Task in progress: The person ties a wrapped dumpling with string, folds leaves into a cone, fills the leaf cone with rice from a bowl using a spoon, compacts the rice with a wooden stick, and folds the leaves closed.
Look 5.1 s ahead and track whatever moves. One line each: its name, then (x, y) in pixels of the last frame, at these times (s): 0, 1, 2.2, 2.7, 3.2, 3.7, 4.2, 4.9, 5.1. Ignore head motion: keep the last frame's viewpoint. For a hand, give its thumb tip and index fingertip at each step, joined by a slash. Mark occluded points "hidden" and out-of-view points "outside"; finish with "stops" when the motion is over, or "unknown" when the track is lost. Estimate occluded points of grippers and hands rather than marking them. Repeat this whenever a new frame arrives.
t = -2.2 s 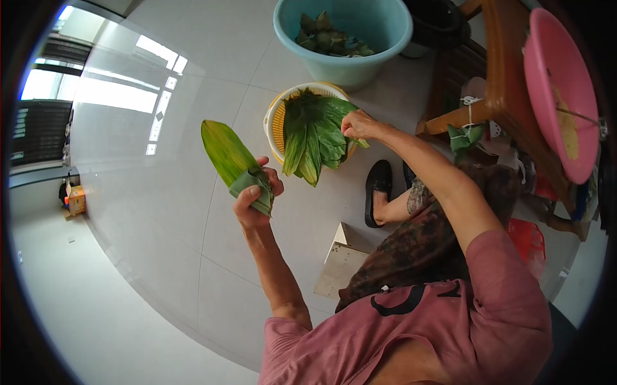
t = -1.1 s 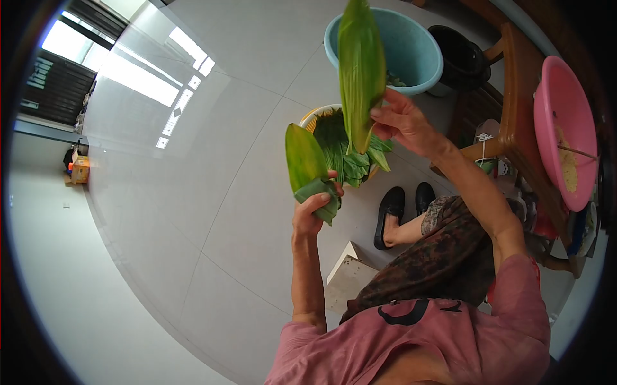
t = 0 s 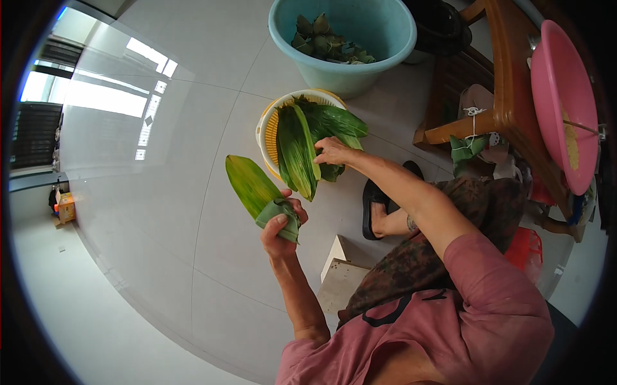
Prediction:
leaf-wrapped rice dumpling: (279, 216) (271, 218) (363, 225) (430, 245) (474, 252) (488, 235) (483, 219) (577, 201) (586, 205)
dark green bamboo leaf: (326, 130) (317, 126) (391, 83) (502, 131) (564, 137) (550, 110) (522, 96) hidden hidden
left hand: (283, 217)/(286, 189) (274, 218)/(278, 195) (382, 231)/(390, 187) (452, 252)/(458, 199) (492, 259)/(501, 209) (502, 243)/(509, 202) (499, 222)/(500, 183) (587, 204)/(584, 181) (594, 203)/(592, 187)
right hand: (317, 161)/(318, 154) (332, 138)/(329, 134) (382, 173)/(373, 143) (479, 194)/(486, 155) (524, 213)/(530, 172) (522, 204)/(519, 183) (509, 188)/(503, 175) (583, 163)/(577, 147) (594, 171)/(592, 155)

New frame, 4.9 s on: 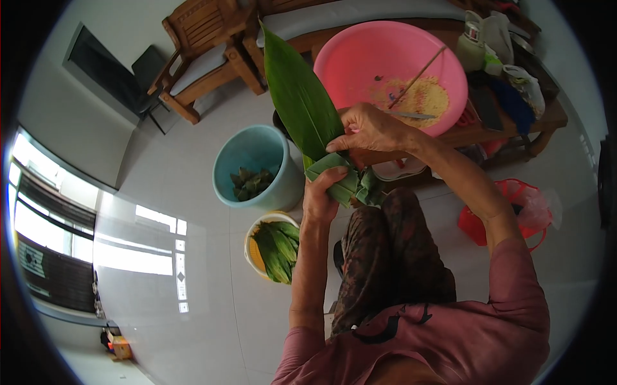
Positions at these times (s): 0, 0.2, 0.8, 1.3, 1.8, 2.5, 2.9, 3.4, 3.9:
leaf-wrapped rice dumpling: (334, 175) (366, 158) (405, 119) (399, 114) (389, 107) (395, 104) (394, 111) (408, 120) (411, 126)
dark green bamboo leaf: (300, 98) (336, 75) (396, 42) (424, 133) (416, 129) (422, 131) (416, 142) (414, 150) (423, 160)
left hand: (340, 167)/(349, 149) (368, 147)/(378, 133) (412, 110)/(413, 102) (387, 92)/(404, 98) (378, 91)/(392, 94) (389, 93)/(399, 88) (399, 95)/(409, 93) (408, 96)/(422, 104) (413, 104)/(419, 112)
right hand: (334, 146)/(331, 140) (362, 126)/(356, 119) (413, 86)/(394, 86) (416, 116)/(395, 92) (405, 109)/(389, 87) (410, 124)/(397, 78) (427, 108)/(411, 82) (431, 127)/(418, 118) (437, 137)/(427, 126)

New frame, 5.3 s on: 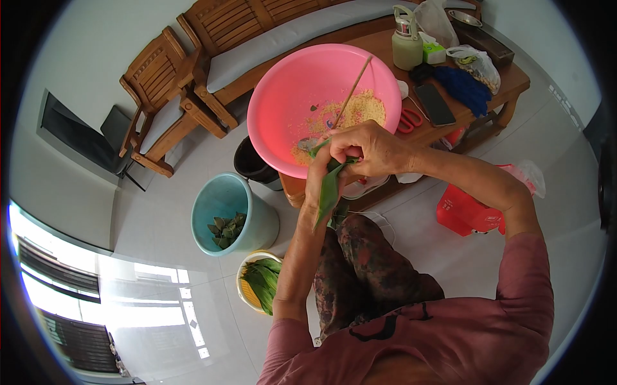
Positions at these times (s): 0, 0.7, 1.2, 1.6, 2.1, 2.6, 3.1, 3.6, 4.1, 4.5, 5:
leaf-wrapped rice dumpling: (335, 162) (325, 151) (315, 158) (318, 164) (331, 211) (328, 242) (329, 268) (310, 255) (295, 244) (305, 240) (312, 242)
dark green bamboo leaf: (329, 190) (318, 171) (296, 164) (301, 167) (316, 206) (315, 237) (315, 262) (296, 261) (284, 247) (296, 239) (304, 241)
left hand: (331, 143)/(346, 141) (360, 185)/(351, 144) (306, 148)/(323, 126) (319, 155)/(325, 141) (341, 202)/(364, 190) (337, 235)/(354, 228) (340, 264)/(352, 251) (307, 238)/(323, 228) (293, 232)/(301, 228) (308, 233)/(314, 234) (317, 233)/(322, 234)
right hand: (349, 173)/(348, 158) (345, 158)/(320, 121) (325, 164)/(308, 137) (333, 163)/(323, 132) (344, 211)/(338, 185) (347, 239)/(344, 221) (346, 256)/(340, 244) (326, 265)/(326, 257) (312, 251)/(319, 243) (347, 209)/(345, 208) (346, 222)/(346, 221)

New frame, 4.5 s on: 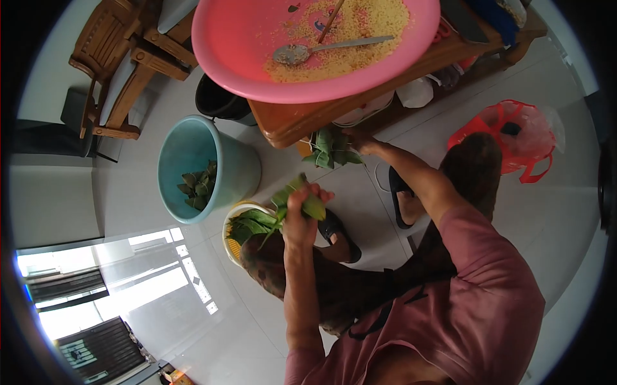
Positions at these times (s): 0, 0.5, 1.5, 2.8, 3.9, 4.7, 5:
leaf-wrapped rice dumpling: (300, 199) (309, 196) (328, 173) (318, 191) (333, 185) (314, 188) (308, 190)
dark green bamboo leaf: (285, 200) (297, 195) (316, 181) (301, 195) (337, 203) (299, 197) (295, 204)
white string: (377, 173) (371, 179) (381, 166) (319, 176) (346, 171) (324, 170) (318, 173)
left hand: (303, 190)/(311, 189) (314, 183)/(321, 183) (330, 160)/(343, 158) (315, 176)/(328, 174) (346, 181)/(333, 173) (299, 182)/(311, 171) (293, 185)/(301, 180)
right hand: (344, 140)/(341, 140) (350, 161)/(349, 159) (339, 198)/(343, 197) (325, 175)/(318, 180) (330, 175)/(321, 174) (331, 166)/(331, 164) (326, 171)/(325, 166)

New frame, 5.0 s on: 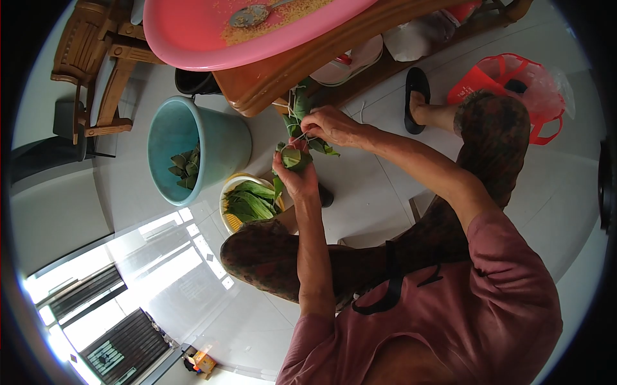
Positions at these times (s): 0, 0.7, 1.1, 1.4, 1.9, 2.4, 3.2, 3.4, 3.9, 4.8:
leaf-wrapped rice dumpling: (292, 157) (292, 156) (298, 157) (298, 158) (299, 158) (301, 158) (305, 156) stops
white string: (301, 138) (300, 143) (300, 144) (300, 144) (300, 144) (300, 144) (315, 128) (322, 127) (329, 119) (316, 135)
left hand: (274, 154)/(284, 146) (272, 153)/(282, 145) (280, 149)/(286, 143) (282, 149)/(288, 144) (281, 150)/(288, 144) (286, 148)/(290, 143) (288, 147)/(293, 141) (288, 147)/(292, 143) (291, 145)/(295, 142) (293, 143)/(298, 137)
right hand: (309, 134)/(307, 129) (307, 142)/(310, 137) (307, 144)/(309, 141) (304, 141)/(306, 137) (305, 140)/(302, 140) (307, 144)/(306, 138) (320, 110)/(321, 113) (347, 111)/(344, 107) (343, 101)/(343, 94) (348, 126)/(343, 92)

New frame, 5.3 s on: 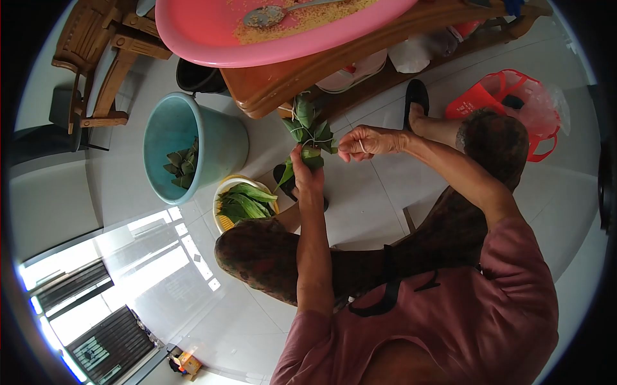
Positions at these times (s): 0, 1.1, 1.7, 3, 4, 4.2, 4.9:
leaf-wrapped rice dumpling: (310, 157) (324, 151) (323, 145) (322, 147) stops
dark green bamboo leaf: (289, 170) (298, 162) (295, 151) hidden hidden hidden hidden
white string: (337, 147) (337, 159) (339, 196) (344, 212) (351, 206) stops
bunch of tied dumplings: (308, 122) (308, 122) (308, 122) (310, 130) (319, 132) (317, 132) (314, 135)
left hand: (296, 146)/(303, 138) (311, 138)/(322, 130) (312, 130)/(325, 125) (310, 147)/(325, 150) (335, 159)/(327, 153) (333, 159)/(322, 155) (337, 161)/(309, 147)
right hand: (342, 148)/(344, 157) (353, 187)/(358, 188) (341, 211)/(341, 214) (339, 215)/(349, 219) (345, 206)/(354, 212) stops

